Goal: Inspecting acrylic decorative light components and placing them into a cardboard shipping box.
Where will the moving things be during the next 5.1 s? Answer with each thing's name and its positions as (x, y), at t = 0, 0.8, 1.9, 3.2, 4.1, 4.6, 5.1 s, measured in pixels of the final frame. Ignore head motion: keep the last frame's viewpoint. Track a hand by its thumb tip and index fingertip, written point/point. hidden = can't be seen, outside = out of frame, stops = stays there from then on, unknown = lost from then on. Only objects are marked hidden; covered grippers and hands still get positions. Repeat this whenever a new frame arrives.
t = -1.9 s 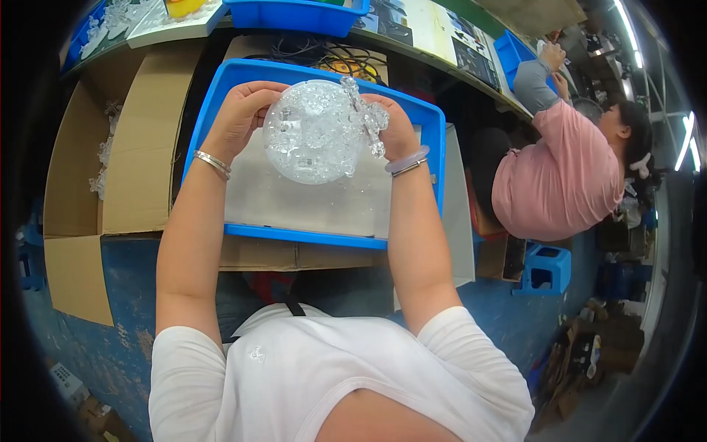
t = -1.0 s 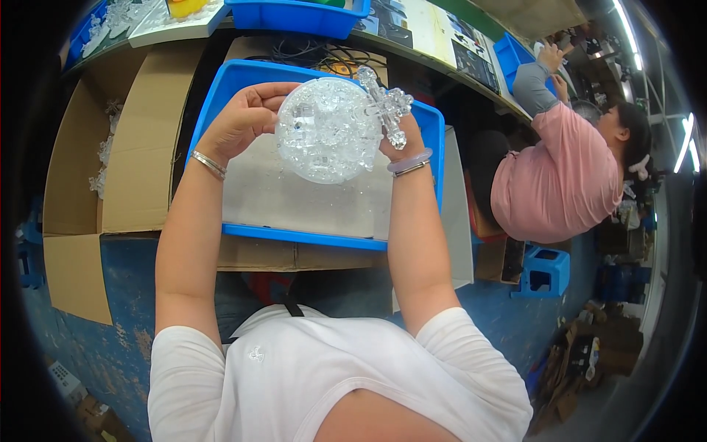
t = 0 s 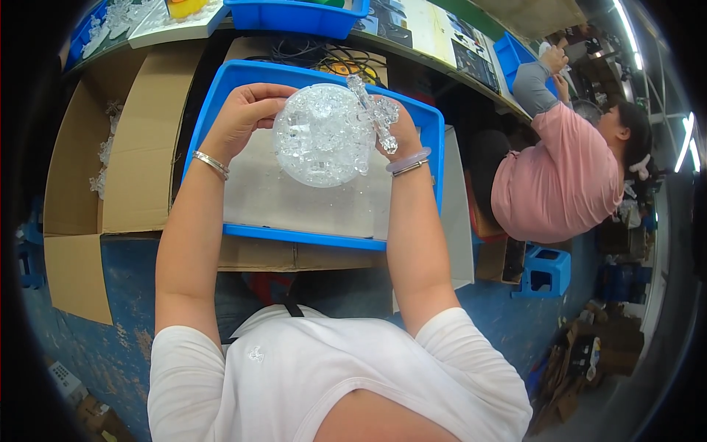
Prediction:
clear acrylic cross ornament with round base: (327, 134) (333, 129) (341, 107) (338, 88) (374, 120) (445, 170) (493, 183)
left hand: (287, 99)/(295, 92) (288, 108)/(298, 91) (291, 99)/(297, 76) (286, 96)/(294, 73) (319, 161)/(329, 138) (363, 211)/(378, 170) (356, 204)/(363, 173)
right hand: (369, 101)/(359, 100) (370, 94)/(363, 96) (389, 91)/(378, 90) (390, 87)/(375, 77) (450, 145)/(382, 92) (517, 206)/(443, 127) (529, 210)/(508, 161)

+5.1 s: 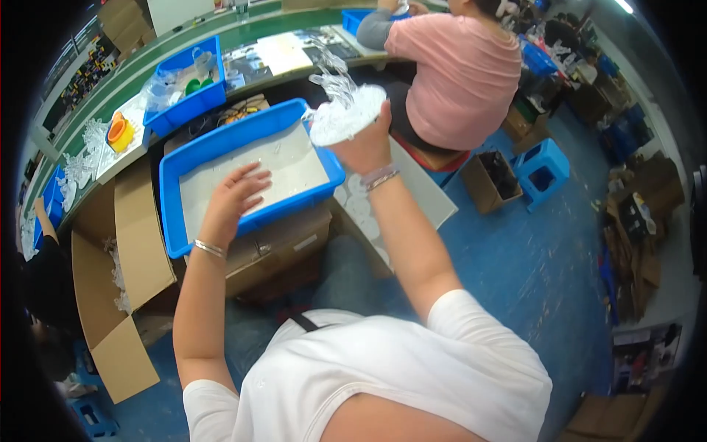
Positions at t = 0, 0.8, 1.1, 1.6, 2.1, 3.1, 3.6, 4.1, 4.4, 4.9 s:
clear acrylic cross ornament with round base: (346, 108) (274, 156) (277, 156) (283, 158) (305, 138) (409, 116) (402, 225) (391, 230) (382, 202) (376, 208)
left hand: (256, 182)/(258, 165) (205, 210)/(198, 202) (207, 208)/(200, 201) (206, 211)/(201, 205) (210, 201)/(210, 199) (194, 220)/(193, 214) (167, 233)/(168, 218) (145, 241)/(143, 226) (141, 249)/(133, 235) (147, 224)/(140, 211)
right hand: (393, 103)/(343, 87) (272, 165)/(285, 123) (275, 158)/(294, 131) (277, 162)/(295, 120) (303, 123)/(310, 118) (436, 109)/(409, 100) (419, 206)/(414, 228) (389, 216)/(404, 236) (369, 206)/(398, 201) (365, 216)/(383, 196)

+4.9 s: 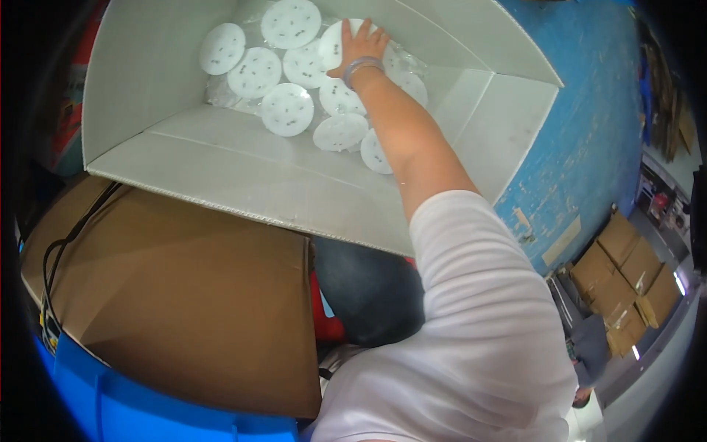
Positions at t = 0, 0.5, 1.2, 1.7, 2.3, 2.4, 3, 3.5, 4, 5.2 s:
clear acrylic cross ornament with round base: (348, 46) (345, 43) (416, 92) (434, 77) (425, 74) (425, 73) (422, 73) (429, 80) stops
left hand: (193, 434)/(178, 431) (193, 430)/(177, 426) (196, 429)/(180, 426) (192, 436)/(177, 434) outside outside outside (190, 423)/(171, 420) (205, 406)/(188, 408) (117, 401)/(110, 405)
right hand: (334, 70)/(349, 19) (334, 65)/(347, 17) (421, 69)/(439, 109) (437, 48)/(435, 72) (430, 45)/(434, 72) (424, 49)/(431, 75) (410, 66)/(425, 86) (412, 90)/(413, 89) (433, 119)/(425, 111) (335, 409)/(296, 412)

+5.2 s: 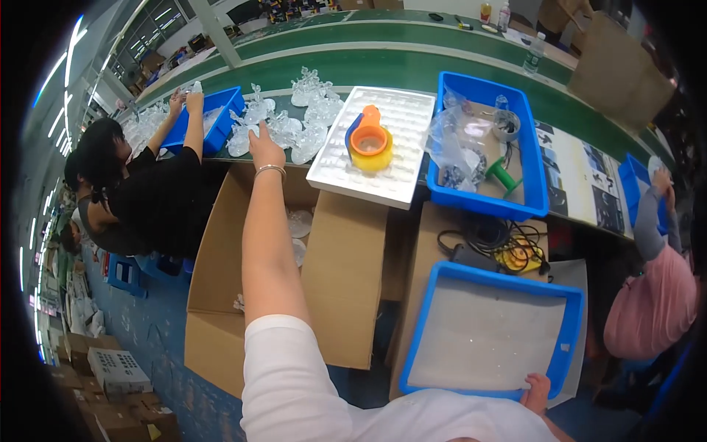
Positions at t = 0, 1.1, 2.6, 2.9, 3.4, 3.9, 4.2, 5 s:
clear acrylic cross ornament with round base: (250, 135) (373, 269) (553, 348) (548, 348) (507, 321) (502, 308) (502, 313) (504, 281)
left hand: (269, 145)/(263, 123) (317, 272)/(311, 251) (521, 325)/(518, 321) (513, 323)/(508, 320) (454, 260)/(453, 248) (474, 265)/(493, 273) (477, 270)/(492, 276) (470, 270)/(489, 260)
right hand: (527, 393)/(530, 380) (564, 303)/(559, 298) (522, 351)/(527, 340) (521, 348)/(523, 339) (531, 289)/(527, 282) (536, 289)/(529, 283) (533, 296)/(526, 287) (534, 288)/(525, 279)

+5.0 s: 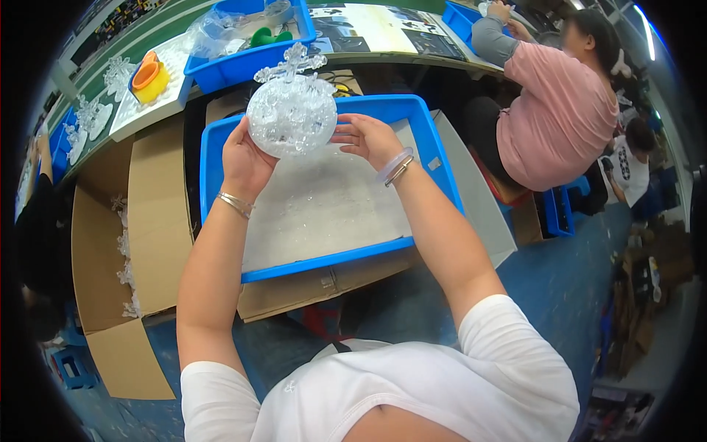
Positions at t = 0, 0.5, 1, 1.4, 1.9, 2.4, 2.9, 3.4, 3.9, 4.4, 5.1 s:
clear acrylic cross ornament with round base: (292, 112) (296, 116) (293, 117) (279, 120) (291, 116) (298, 121) (294, 117) (292, 115) (292, 113) (289, 111) (298, 103)
right hand: (352, 117)/(341, 117) (346, 115)/(331, 124) (344, 110)/(328, 127) (322, 127)/(315, 135) (333, 123)/(325, 123) (345, 119)/(335, 118) (337, 137)/(329, 112) (343, 119)/(331, 117) (333, 140)/(326, 124) (342, 119)/(333, 121) (346, 120)/(341, 116)

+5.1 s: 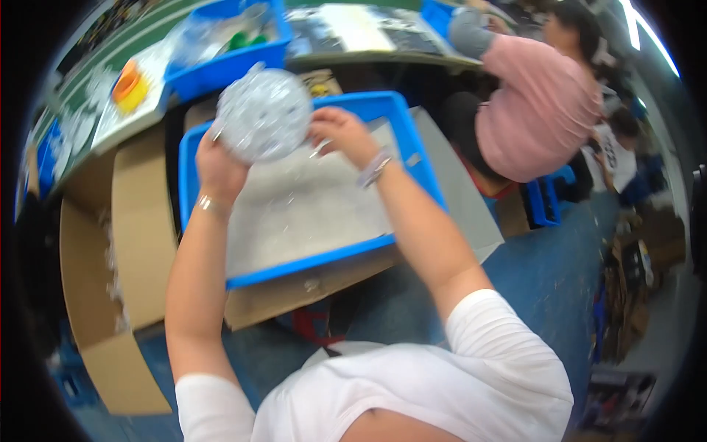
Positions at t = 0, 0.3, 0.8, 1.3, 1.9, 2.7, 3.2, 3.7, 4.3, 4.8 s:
clear acrylic cross ornament with round base: (263, 114) (248, 128) (257, 129) (262, 133) (260, 129) (260, 124) (257, 124) (253, 121) (263, 135) (260, 138)
left hand: (217, 123)/(238, 107) (203, 137)/(223, 119) (212, 130)/(241, 120) (219, 129)/(243, 118) (212, 129)/(233, 116) (210, 128)/(230, 115) (210, 130)/(228, 115) (206, 132)/(222, 116) (213, 131)/(240, 118) (213, 132)/(236, 121)
right hand: (311, 127)/(306, 124) (294, 131)/(290, 130) (306, 122)/(300, 123) (309, 123)/(304, 123) (301, 140)/(294, 123) (310, 119)/(302, 126) (311, 130)/(302, 128) (302, 131)/(291, 134) (310, 118)/(299, 120) (305, 129)/(296, 126)

